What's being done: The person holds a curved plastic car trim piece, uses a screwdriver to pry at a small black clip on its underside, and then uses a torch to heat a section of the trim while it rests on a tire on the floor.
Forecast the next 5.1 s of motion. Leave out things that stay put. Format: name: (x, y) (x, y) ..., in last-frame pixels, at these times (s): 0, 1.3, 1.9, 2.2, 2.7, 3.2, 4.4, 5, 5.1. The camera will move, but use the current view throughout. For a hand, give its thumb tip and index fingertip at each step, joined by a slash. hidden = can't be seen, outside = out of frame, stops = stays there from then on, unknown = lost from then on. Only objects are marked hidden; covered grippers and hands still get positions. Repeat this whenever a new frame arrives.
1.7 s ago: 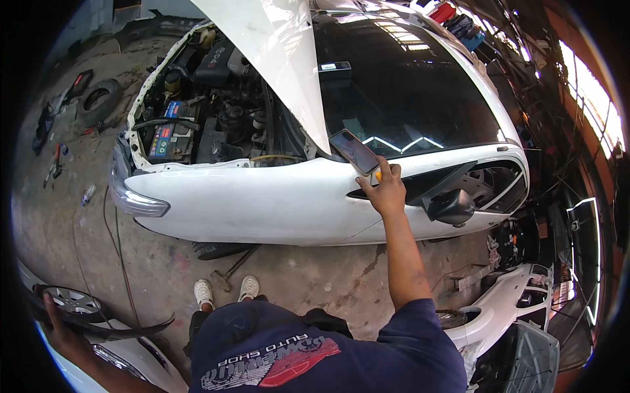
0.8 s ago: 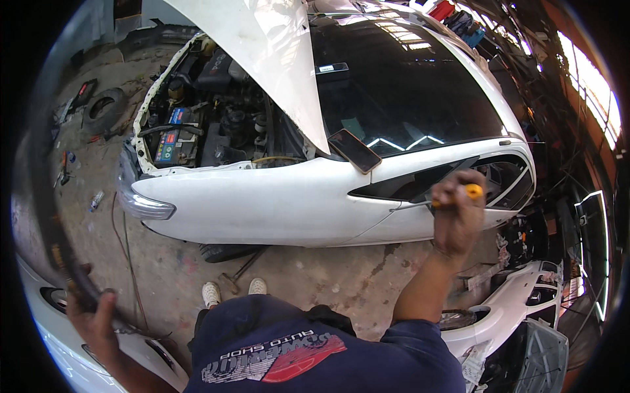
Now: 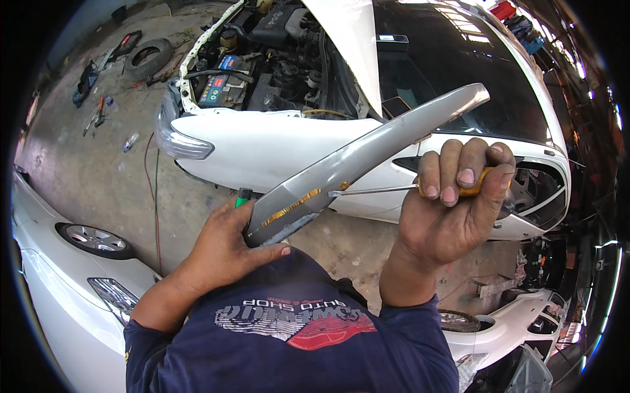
curved gray plastic car trim: (349, 163) (346, 158) (347, 158) (347, 157) (347, 153) (346, 149) (344, 140) stops
yellow-handled screwdriver: (421, 186) (410, 179) (410, 179) (409, 184) (417, 178) (410, 172) (410, 163) (414, 165) (413, 170)
green lighter: (242, 198) (236, 193) (240, 192) (238, 193) (239, 191) (238, 187) stops
left hand: (285, 253)/(270, 210) (279, 245)/(265, 205) (282, 246)/(268, 207) (281, 247)/(269, 208) (280, 245)/(267, 206) (281, 240)/(268, 201) stops
right hand: (511, 179)/(500, 146) (518, 176)/(503, 137) (522, 181)/(506, 138) (521, 196)/(506, 153) (526, 183)/(516, 139) (521, 173)/(505, 136) (539, 170)/(517, 115) (543, 171)/(528, 119) (540, 180)/(524, 130)

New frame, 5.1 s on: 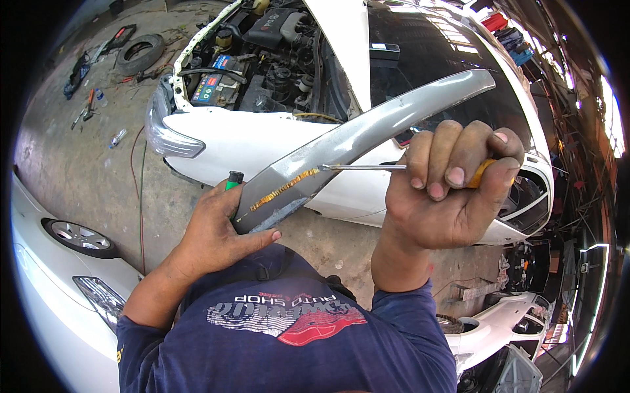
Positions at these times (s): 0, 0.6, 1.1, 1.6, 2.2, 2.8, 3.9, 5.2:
curved gray plastic car trim: (342, 144) (339, 146) (337, 144) (354, 139) (357, 120) (362, 122) (358, 125) (352, 127)
yellow-handled screwdriver: (411, 168) (407, 174) (405, 172) (427, 168) (448, 161) (437, 143) (439, 154) (435, 154)
green lighter: (233, 181) (228, 184) (228, 182) (247, 170) (237, 148) (240, 144) (233, 149) (233, 151)
left hand: (274, 237)/(264, 198) (270, 241)/(261, 199) (271, 238)/(262, 196) (284, 228)/(274, 184) (276, 214)/(266, 141) (288, 205)/(272, 142) (283, 209)/(265, 143) (279, 211)/(263, 146)
right hand: (520, 178)/(507, 135) (526, 190)/(506, 136) (527, 187)/(510, 141) (542, 196)/(537, 142) (544, 176)/(539, 139) (526, 144)/(516, 107) (538, 158)/(524, 116) (529, 148)/(516, 109)

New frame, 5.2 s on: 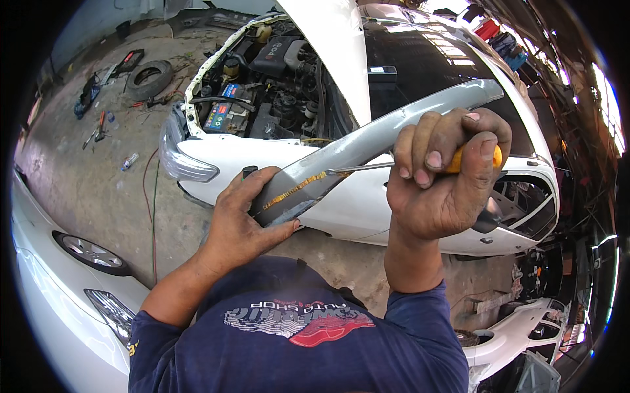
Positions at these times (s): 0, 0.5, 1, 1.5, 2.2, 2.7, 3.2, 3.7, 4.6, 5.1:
curved gray plastic car trim: (352, 148) (351, 151) (353, 147) (353, 147) (350, 145) (351, 141) (355, 142) (339, 121) (56, 197) (29, 203)
yellow-handled screwdriver: (413, 163) (412, 166) (422, 168) (420, 167) (415, 164) (407, 153) (412, 156) (454, 174) (333, 188) (268, 195)
green lighter: (249, 173) (249, 174) (250, 171) (248, 170) (247, 171) (247, 167) (248, 170) (229, 165) hidden hidden
left hand: (291, 225)/(276, 169) (292, 226)/(277, 171) (292, 224)/(276, 168) (293, 225)/(276, 168) (292, 224)/(274, 167) (293, 222)/(275, 164) (295, 223)/(279, 166) (278, 217)/(258, 162) (57, 208)/(67, 179) (49, 221)/(53, 210)
right hand: (493, 146)/(479, 116) (487, 148)/(472, 120) (510, 159)/(492, 122) (512, 159)/(490, 118) (509, 156)/(487, 123) (490, 131)/(479, 115) (495, 137)/(484, 124) (534, 176)/(530, 157) (331, 173)/(323, 171) (251, 188)/(253, 189)

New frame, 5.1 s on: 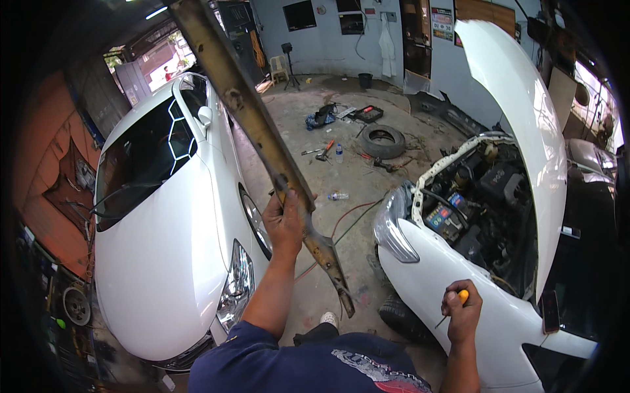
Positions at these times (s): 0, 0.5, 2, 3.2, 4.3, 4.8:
curved gray plastic car trim: (276, 162) (184, 163) (288, 64) (332, 61) (376, 105) (386, 121)
yellow-handled screwdriver: (457, 304) (401, 238) (398, 117) (422, 115) (406, 133) (404, 150)
green lighter: hidden hidden (277, 70) (325, 63) hidden hidden
left hand: (288, 191)/(294, 187) (182, 165)/(186, 165) (286, 69)/(285, 70) (332, 65)/(330, 64) (379, 101)/(380, 101) (390, 119)/(391, 119)
right hand: (451, 292)/(449, 293) (392, 229)/(394, 232) (391, 115)/(396, 118) (418, 114)/(421, 115) (403, 133)/(404, 135) (400, 150)/(401, 151)

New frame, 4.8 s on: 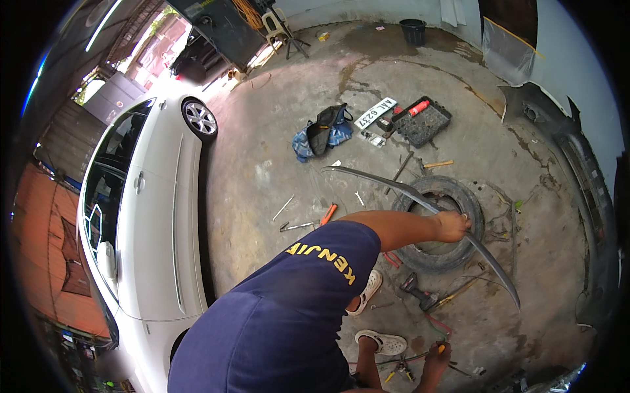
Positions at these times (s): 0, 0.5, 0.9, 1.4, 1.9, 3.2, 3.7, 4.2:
curved gray plastic car trim: (443, 216) (442, 221) (447, 227) (444, 232) (425, 237) (431, 237) stops
yellow-handled screwdriver: (441, 349) (436, 322) (433, 309) (427, 313) (422, 305) (411, 261) (393, 259) (402, 266)
green lighter: hidden hidden hidden hidden (424, 231) hidden (394, 265) (402, 274)
brass gas torch: (453, 296) (453, 296) (453, 296) (453, 296) (453, 296) (453, 296) (459, 289) (469, 311)
left hand: (453, 234)/(455, 228) (459, 243)/(464, 234) (457, 252)/(458, 246) (452, 255)/(453, 252) (416, 246)/(426, 235) (404, 261)/(408, 266) (393, 272)/(402, 260) (404, 278)/(409, 275)
right hand: (432, 348)/(435, 346) (430, 320)/(433, 317) (428, 308)/(430, 305) (421, 311)/(424, 309) (417, 303)/(420, 302) (404, 274)/(415, 274) (436, 295)/(449, 302) (450, 321)/(457, 322)

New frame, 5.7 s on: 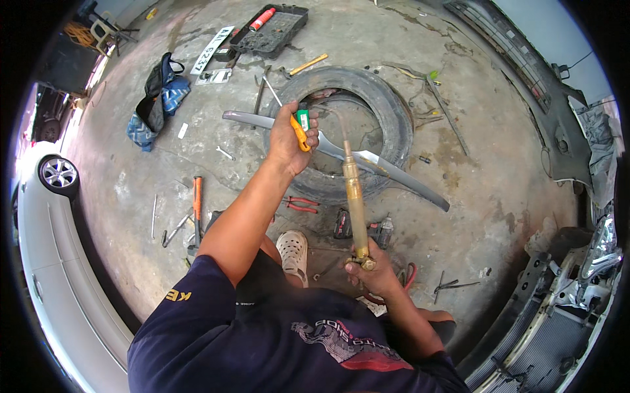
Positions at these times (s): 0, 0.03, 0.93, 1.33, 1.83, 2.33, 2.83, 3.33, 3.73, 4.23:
yellow-handled screwdriver: (291, 119) (292, 119) (354, 148) (352, 137) (343, 129) (341, 128) (343, 125) (350, 129) stops
green lighter: (303, 120) (304, 120) (337, 154) (327, 141) (319, 133) (319, 133) (321, 132) stops
brass gas torch: (353, 192) (352, 191) (407, 186) (398, 183) (398, 185) (387, 185) stops
left hand: (295, 103)/(314, 114) (296, 103)/(314, 114) (355, 167)/(352, 160) (347, 150)/(339, 145) (340, 140)/(329, 134) (342, 142)/(328, 136) (344, 141)/(327, 133) (349, 144)/(335, 138) stops
right hand: (347, 263)/(354, 248) (345, 265)/(352, 249) (379, 247)/(384, 233) (373, 247)/(378, 231) (370, 247)/(375, 248) (362, 253)/(370, 254) (361, 259)/(372, 255) (362, 256)/(374, 254) stops

